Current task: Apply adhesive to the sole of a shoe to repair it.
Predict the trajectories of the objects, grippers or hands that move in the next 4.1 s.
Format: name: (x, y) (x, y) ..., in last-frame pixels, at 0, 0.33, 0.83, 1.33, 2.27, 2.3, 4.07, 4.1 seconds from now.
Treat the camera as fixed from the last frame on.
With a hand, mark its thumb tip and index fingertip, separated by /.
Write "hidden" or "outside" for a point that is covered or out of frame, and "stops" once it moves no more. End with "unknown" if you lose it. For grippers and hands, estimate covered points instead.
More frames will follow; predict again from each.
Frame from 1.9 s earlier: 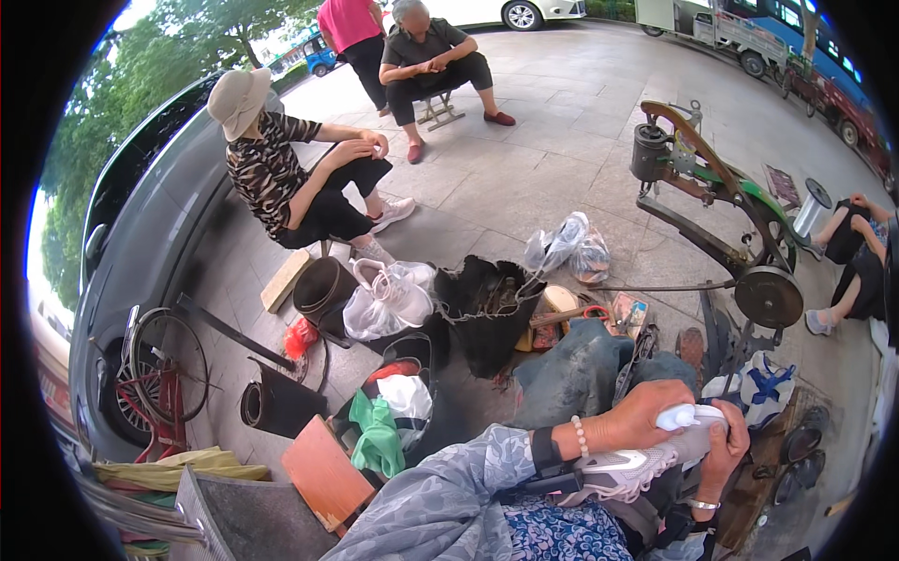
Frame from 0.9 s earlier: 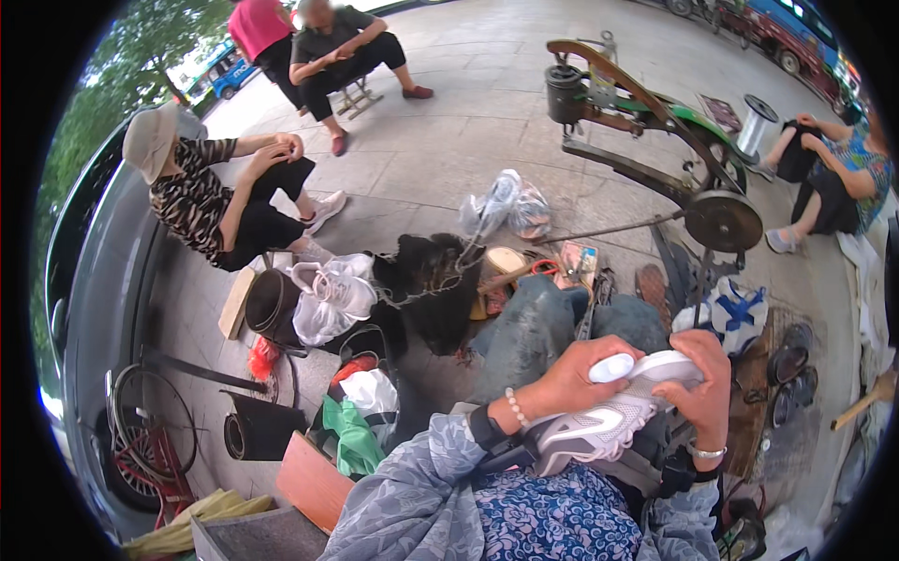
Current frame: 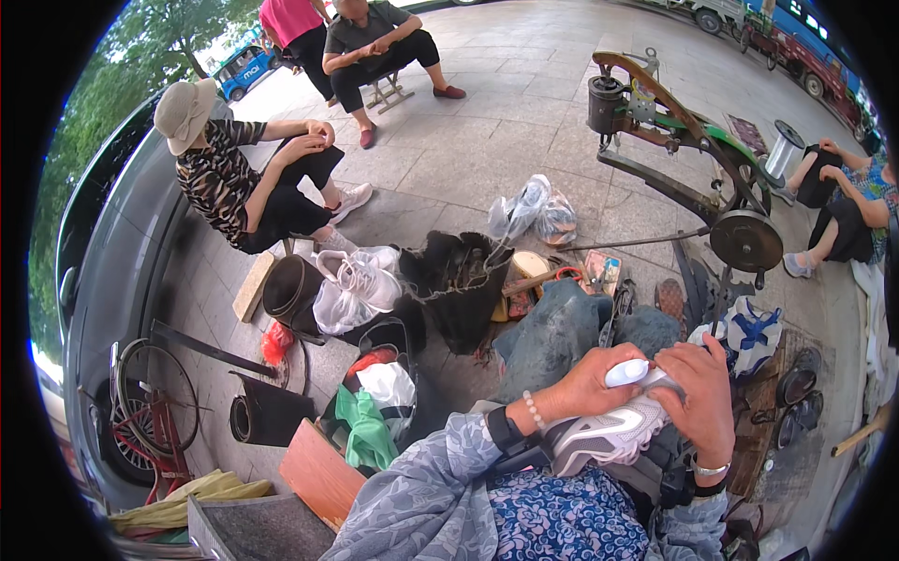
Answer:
pale pink sneaker: (611, 428) (615, 425) (624, 380) (608, 355) (609, 331) (630, 333) (622, 410) (620, 412)
small white glue bottle: (627, 373) (618, 369) (553, 339) (527, 335) (484, 357) (486, 360) (490, 276) (492, 296)
left hand: (636, 389)/(647, 367) (627, 383)/(637, 362) (575, 362)/(581, 337) (550, 358)/(553, 333) (510, 377)/(510, 353) (515, 379)/(516, 356) (516, 314)/(521, 286) (518, 335)/(523, 308)
right hand: (657, 393)/(663, 363) (664, 392)/(672, 361) (683, 407)/(698, 385) (640, 373)/(658, 355) (657, 322)/(653, 290) (672, 317)/(665, 289) (634, 387)/(615, 353) (630, 390)/(610, 354)

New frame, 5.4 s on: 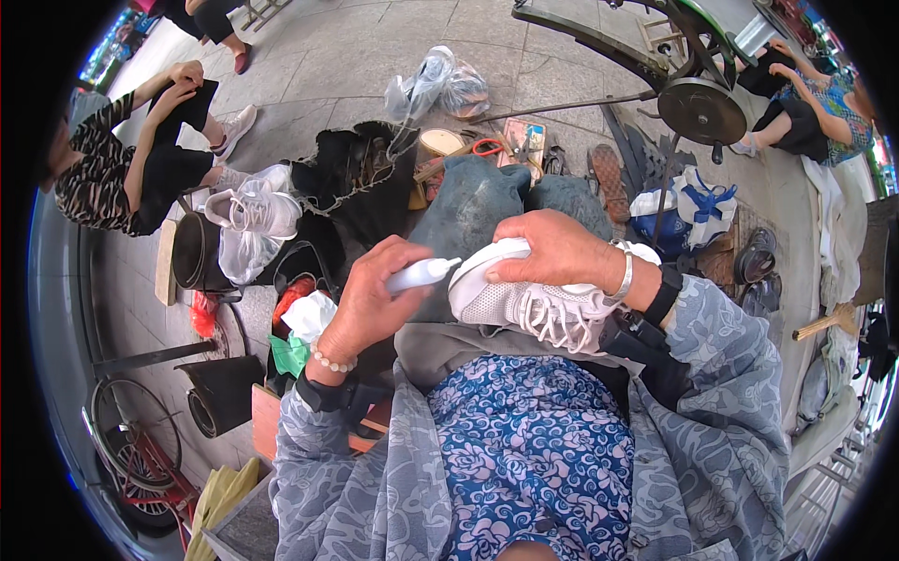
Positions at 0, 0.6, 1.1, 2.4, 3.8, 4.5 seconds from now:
pale pink sneaker: (545, 302) (545, 302) (547, 298) (566, 276) (571, 280) hidden
small white glue bottle: (420, 275) (414, 273) (412, 293) (421, 294) (448, 267) (464, 260)
left hand: (425, 289)/(430, 263) (415, 285)/(420, 263) (415, 307)/(416, 282) (422, 307)/(422, 279) (429, 282)/(447, 251) (437, 272)/(463, 244)
right hand: (492, 277)/(504, 256) (493, 292)/(492, 245) (494, 289)/(487, 244) (495, 315)/(487, 304) (495, 324)/(480, 303) unknown

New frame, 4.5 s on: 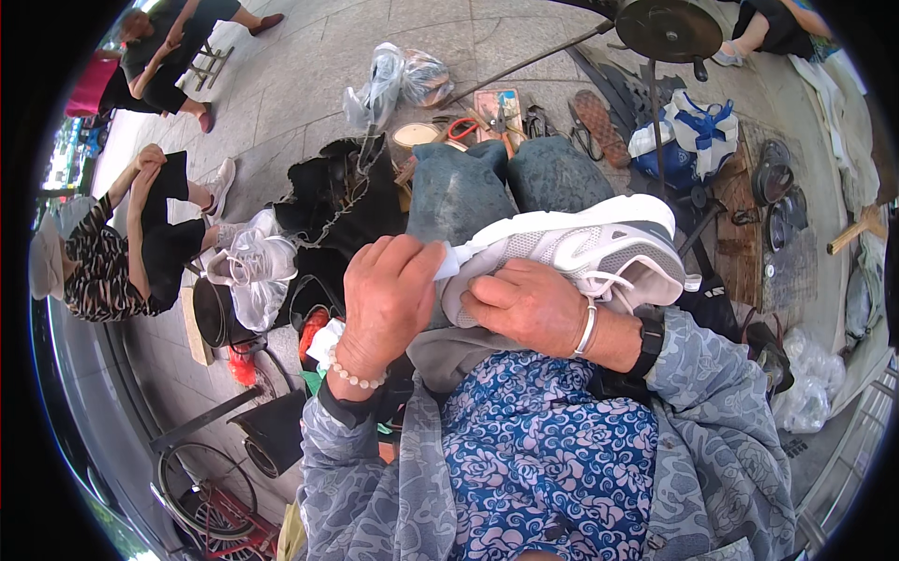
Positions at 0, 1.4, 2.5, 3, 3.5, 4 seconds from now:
pale pink sneaker: hidden (565, 254) (559, 256) (560, 254) (564, 266) (561, 276)
small white glue bottle: (445, 264) (428, 301) (428, 316) (425, 335) (430, 331) (432, 343)
left hand: (422, 282)/(437, 249) (417, 326)/(417, 291) (429, 325)/(421, 301) (435, 343)/(424, 319) (440, 340)/(427, 317) (443, 353)/(432, 333)

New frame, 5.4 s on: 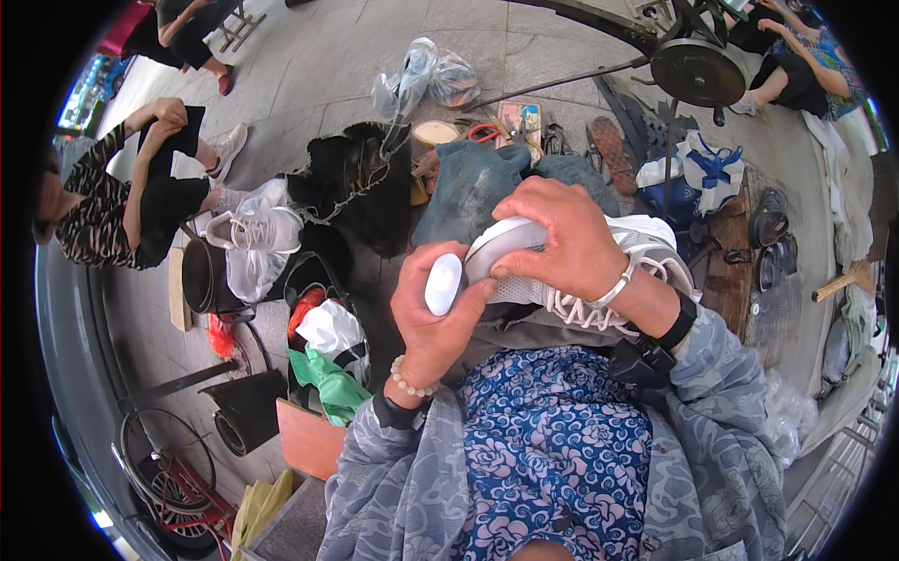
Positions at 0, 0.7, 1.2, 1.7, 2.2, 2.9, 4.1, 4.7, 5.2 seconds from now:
pale pink sneaker: (579, 288) (527, 322) (531, 329) (537, 326) stops
small white glue bottle: (442, 283) (390, 287) (406, 286) (404, 298) (407, 300) (423, 284) (437, 275) stops
left hand: (489, 286)/(457, 249) (417, 282)/(393, 246) (429, 289)/(409, 247) (427, 292)/(410, 260) (427, 298)/(415, 265) (438, 278)/(426, 253) (449, 278)/(436, 246) (451, 277)/(435, 247) (453, 275)/(427, 253)
right hand: (501, 268)/(506, 215) (451, 273)/(435, 244) (461, 276)/(443, 255) (501, 286)/(477, 248) (500, 281)/(482, 254) (485, 275)/(496, 251) (484, 272)/(468, 250) (477, 271)/(456, 254) (479, 272)/(459, 252)

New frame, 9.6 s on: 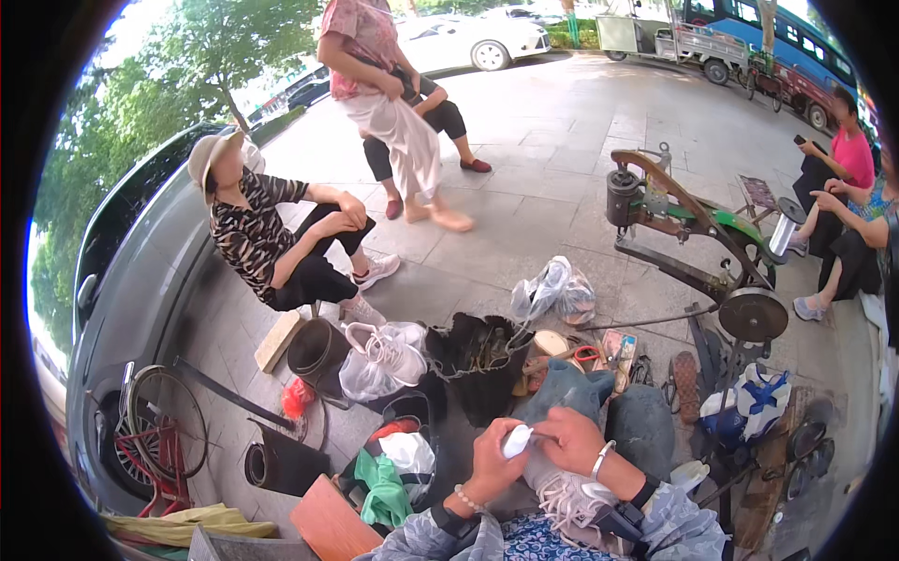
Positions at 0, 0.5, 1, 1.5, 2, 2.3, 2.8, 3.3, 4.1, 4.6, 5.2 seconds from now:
pale pink sneaker: (573, 498) (558, 495) (530, 484) (530, 486) (537, 488) (543, 485) (540, 492) (571, 494) stops
small white glue bottle: (515, 440) (498, 439) (476, 429) (477, 427) (486, 434) (489, 432) (483, 436) (502, 442) (492, 456) (494, 448) (509, 451)
left hand: (525, 443)/(522, 427) (509, 439)/(507, 426) (487, 433)/(488, 416) (487, 431)/(487, 417) (511, 436)/(495, 421) (508, 434)/(501, 419) (491, 439)/(493, 425) (511, 443)/(513, 427) (512, 463)/(510, 440) (516, 455)/(514, 437) (525, 454)/(526, 441)
right hand: (544, 443)/(534, 433) (531, 442)/(524, 432) (515, 431)/(509, 426) (515, 432)/(510, 428) (518, 435)/(516, 431) (522, 435)/(519, 428) (521, 439)/(515, 432) (540, 445)/(549, 434) (549, 454)/(553, 437) (561, 457)/(565, 433) (545, 456)/(545, 436)

